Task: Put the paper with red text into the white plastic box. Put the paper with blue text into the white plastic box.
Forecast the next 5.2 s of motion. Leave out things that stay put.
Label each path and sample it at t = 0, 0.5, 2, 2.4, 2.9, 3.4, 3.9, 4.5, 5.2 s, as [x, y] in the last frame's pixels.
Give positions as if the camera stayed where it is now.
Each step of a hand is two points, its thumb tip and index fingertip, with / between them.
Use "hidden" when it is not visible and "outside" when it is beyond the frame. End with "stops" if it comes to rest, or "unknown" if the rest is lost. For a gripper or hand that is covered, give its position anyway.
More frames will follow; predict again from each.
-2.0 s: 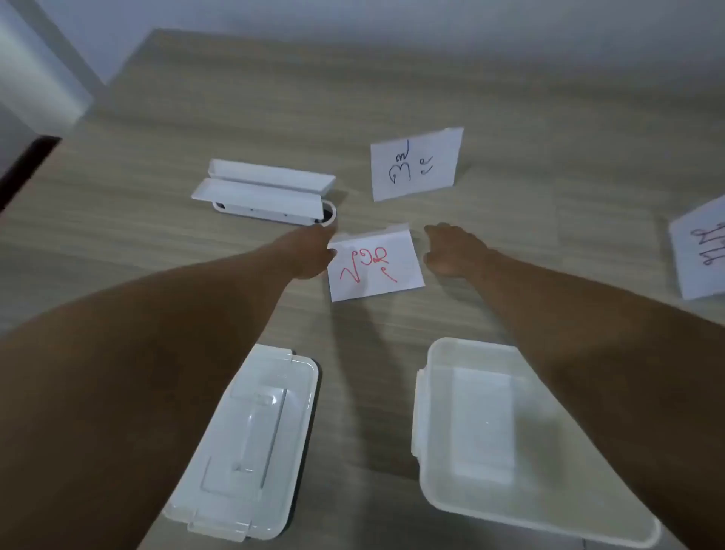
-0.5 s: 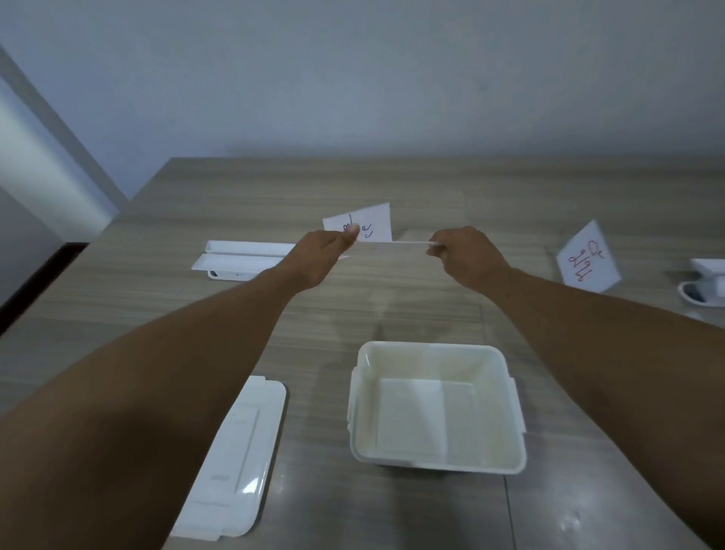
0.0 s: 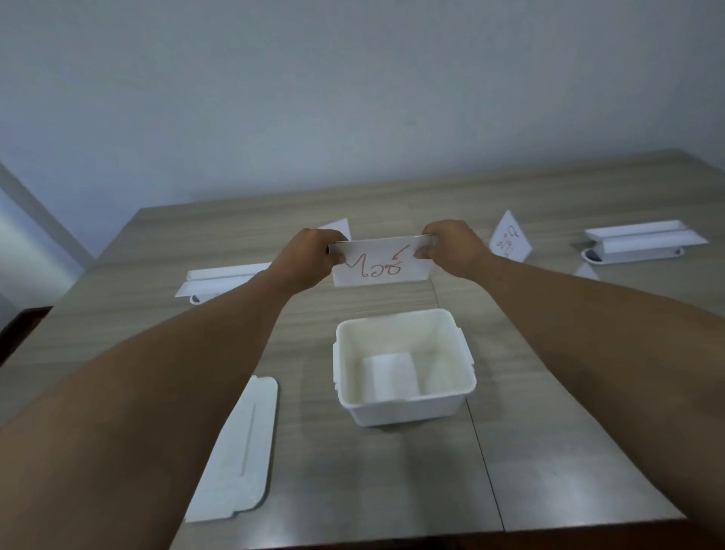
white paper card with red text: [383, 261] [391, 373] hidden hidden hidden hidden hidden hidden hidden
white paper card with blue text: [338, 228] [338, 228] [338, 228] [324, 249] [335, 229] [390, 286] [408, 394] [408, 411] hidden
left hand: [338, 257]/[348, 252] [351, 360]/[352, 361] [296, 236]/[290, 228] [304, 245]/[307, 246] [311, 219]/[315, 218] [356, 267]/[356, 265] [371, 387]/[370, 391] [384, 352]/[383, 359] [560, 271]/[559, 262]
right hand: [420, 255]/[430, 253] [436, 350]/[434, 351] [356, 235]/[354, 217] [347, 237]/[340, 221] [365, 218]/[361, 216] [421, 264]/[418, 255] [450, 373]/[438, 374] [497, 358]/[493, 356] [633, 310]/[647, 306]

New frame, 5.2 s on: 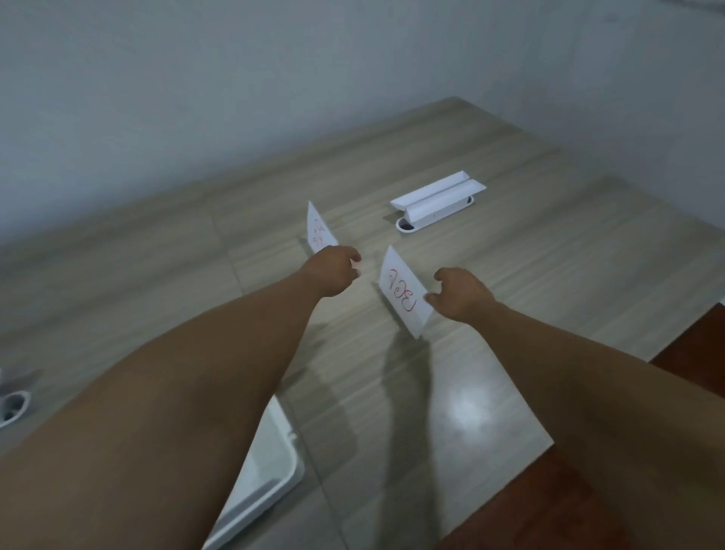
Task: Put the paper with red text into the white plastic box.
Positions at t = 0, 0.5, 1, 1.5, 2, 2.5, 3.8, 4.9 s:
white paper card with red text: [404, 291] [410, 290] [318, 282] [161, 462] [218, 502] hidden hidden hidden
white paper card with red text: [319, 231] [319, 231] [319, 231] [319, 231] [319, 231] [319, 231] [305, 237] [212, 472]
left hand: [358, 271]/[358, 258] [395, 265]/[395, 258] [285, 263]/[281, 257] [85, 481]/[100, 472] [152, 538]/[164, 531] [148, 411]/[151, 422] [277, 214]/[281, 215] [133, 502]/[152, 497]
right hand: [428, 293]/[441, 281] [442, 285]/[444, 292] [366, 250]/[353, 246] [194, 414]/[189, 411] [280, 473]/[258, 485] [286, 365]/[286, 352] [330, 223]/[327, 224] [237, 440]/[231, 427]

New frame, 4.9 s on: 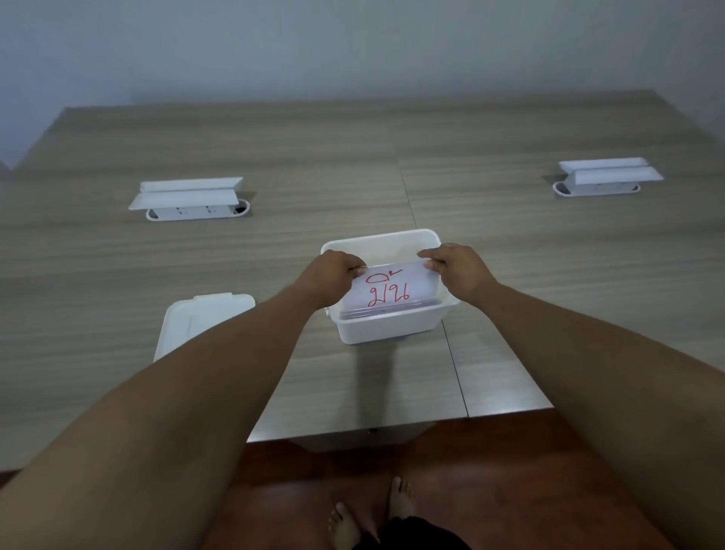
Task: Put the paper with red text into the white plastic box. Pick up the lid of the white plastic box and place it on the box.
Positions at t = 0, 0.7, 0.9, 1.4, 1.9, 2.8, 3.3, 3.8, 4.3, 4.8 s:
white plastic box lid: [199, 322] [199, 322] [199, 322] [199, 322] [174, 352] [208, 178] [364, 132] [430, 160] [404, 266] [394, 258]
left hand: [358, 272]/[362, 278] [356, 292]/[364, 295] [352, 266]/[358, 265] [215, 269]/[218, 267] [153, 337]/[145, 359] [217, 206]/[215, 189] [345, 182]/[344, 173] [369, 176]/[361, 170] [336, 264]/[319, 281] [333, 255]/[324, 270]
right hand: [430, 265]/[421, 258] [431, 282]/[427, 294] [421, 258]/[414, 259] [313, 238]/[302, 239] [253, 310]/[257, 307] [311, 185]/[314, 180] [431, 152]/[432, 146] [479, 159]/[479, 169] [438, 251]/[446, 269] [436, 249]/[435, 255]

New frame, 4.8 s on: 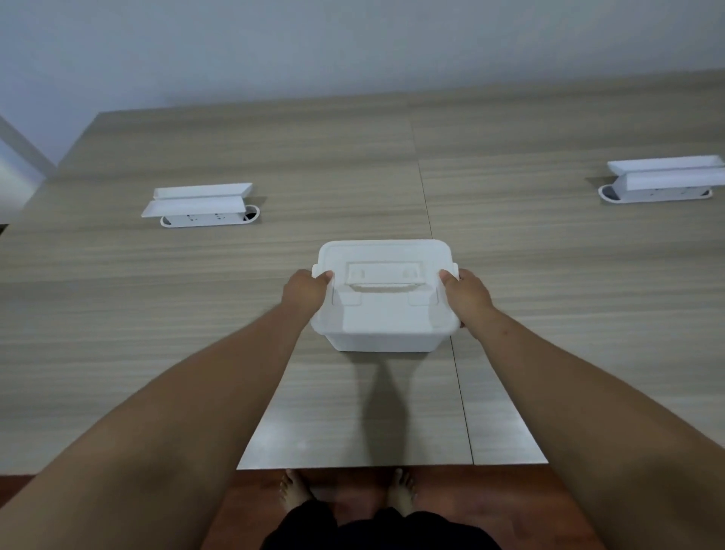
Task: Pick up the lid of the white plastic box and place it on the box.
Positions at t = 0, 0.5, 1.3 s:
left hand: [330, 271]/[321, 285] [333, 273]/[318, 285] [339, 264]/[314, 251]
right hand: [444, 268]/[445, 273] [441, 265]/[450, 273] [412, 259]/[449, 269]

